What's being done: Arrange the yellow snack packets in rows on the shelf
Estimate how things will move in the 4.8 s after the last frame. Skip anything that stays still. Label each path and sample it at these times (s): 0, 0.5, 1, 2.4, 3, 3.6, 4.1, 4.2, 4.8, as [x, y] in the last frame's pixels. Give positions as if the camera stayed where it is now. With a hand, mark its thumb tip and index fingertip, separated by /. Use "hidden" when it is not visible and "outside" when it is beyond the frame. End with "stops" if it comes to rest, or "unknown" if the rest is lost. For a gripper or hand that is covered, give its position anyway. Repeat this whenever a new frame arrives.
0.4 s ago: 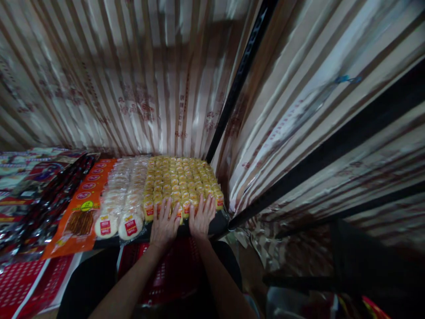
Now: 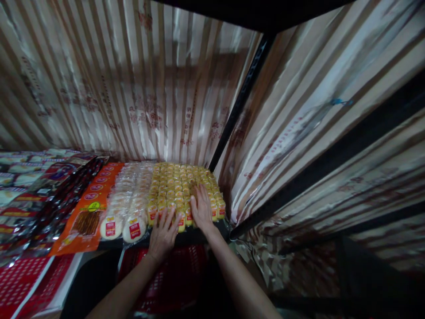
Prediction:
left hand: [176, 226]/[181, 213] [180, 219]/[159, 209] [180, 220]/[164, 208] [180, 221]/[165, 208] unknown
right hand: [194, 198]/[195, 186] [166, 188]/[165, 178] [159, 192]/[156, 183] [172, 176]/[175, 170] [180, 176]/[185, 170] [188, 179]/[193, 173] [174, 181]/[178, 174] [174, 181]/[178, 173] [161, 173]/[165, 166]

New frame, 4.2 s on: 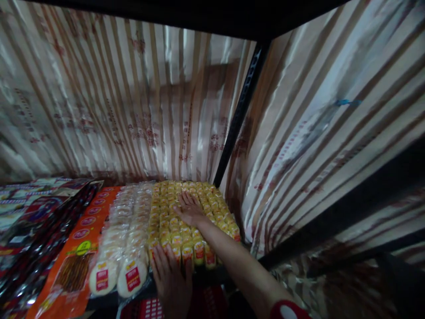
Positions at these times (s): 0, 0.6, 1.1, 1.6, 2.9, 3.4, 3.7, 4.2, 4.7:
right hand: [175, 205]/[179, 195] [159, 198]/[163, 187] [151, 197]/[156, 189] [148, 192]/[153, 187] [158, 189]/[158, 184] [156, 187]/[154, 185] [164, 189]/[165, 184] [178, 188]/[178, 183] [187, 187]/[190, 182]

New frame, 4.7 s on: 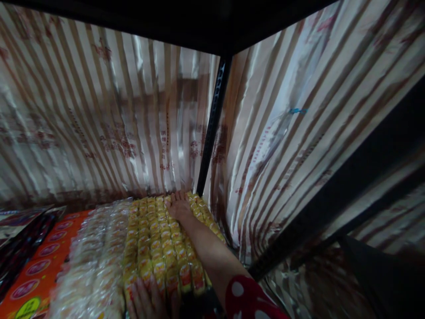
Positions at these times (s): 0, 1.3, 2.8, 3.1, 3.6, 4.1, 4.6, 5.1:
left hand: [169, 287]/[152, 281] [170, 296]/[150, 284] [211, 293]/[213, 269] [220, 279]/[220, 256] [217, 273]/[218, 252] [226, 256]/[223, 233] [225, 245]/[222, 235] [224, 246]/[221, 239]
right hand: [167, 201]/[171, 194] [212, 206]/[211, 206] [226, 251]/[228, 234] [228, 242]/[230, 229] [228, 238]/[227, 226] [234, 241]/[234, 228] [233, 239]/[232, 228] [230, 240]/[231, 229]

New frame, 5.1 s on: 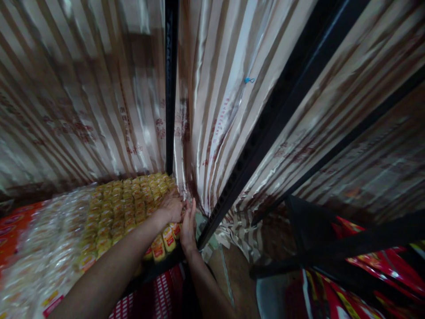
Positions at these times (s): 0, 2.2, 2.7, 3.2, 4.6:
left hand: [185, 215]/[185, 209] [183, 216]/[187, 204] [166, 187]/[174, 180] [169, 184]/[173, 184] [170, 184]/[170, 187]

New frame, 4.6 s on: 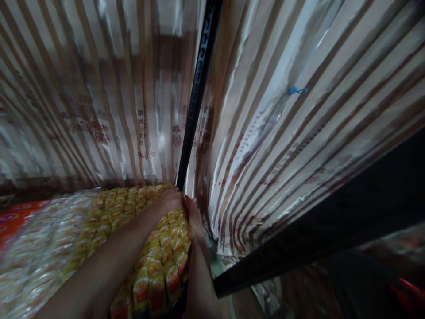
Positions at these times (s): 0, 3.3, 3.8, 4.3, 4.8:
rows of yellow snack packets: [131, 242] [128, 248] stops
right hand: [193, 198]/[182, 194] [181, 296]/[188, 268] [176, 297]/[178, 271] [170, 306]/[169, 295] [175, 305]/[168, 291]

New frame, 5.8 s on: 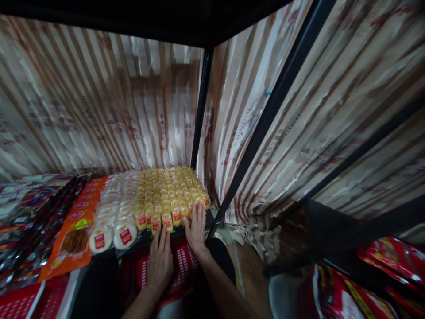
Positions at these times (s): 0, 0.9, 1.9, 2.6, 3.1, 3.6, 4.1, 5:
left hand: [166, 249]/[172, 231] [161, 246]/[164, 227] [167, 241]/[170, 226] [165, 248]/[171, 233] [174, 243]/[181, 229] [180, 237]/[189, 223] [191, 198]/[194, 193] [202, 189]/[200, 182]
right hand: [186, 218]/[194, 205] [181, 215]/[188, 202] [174, 212]/[180, 200] [182, 223]/[184, 216] [188, 222]/[189, 214] [195, 204]/[207, 197] stops

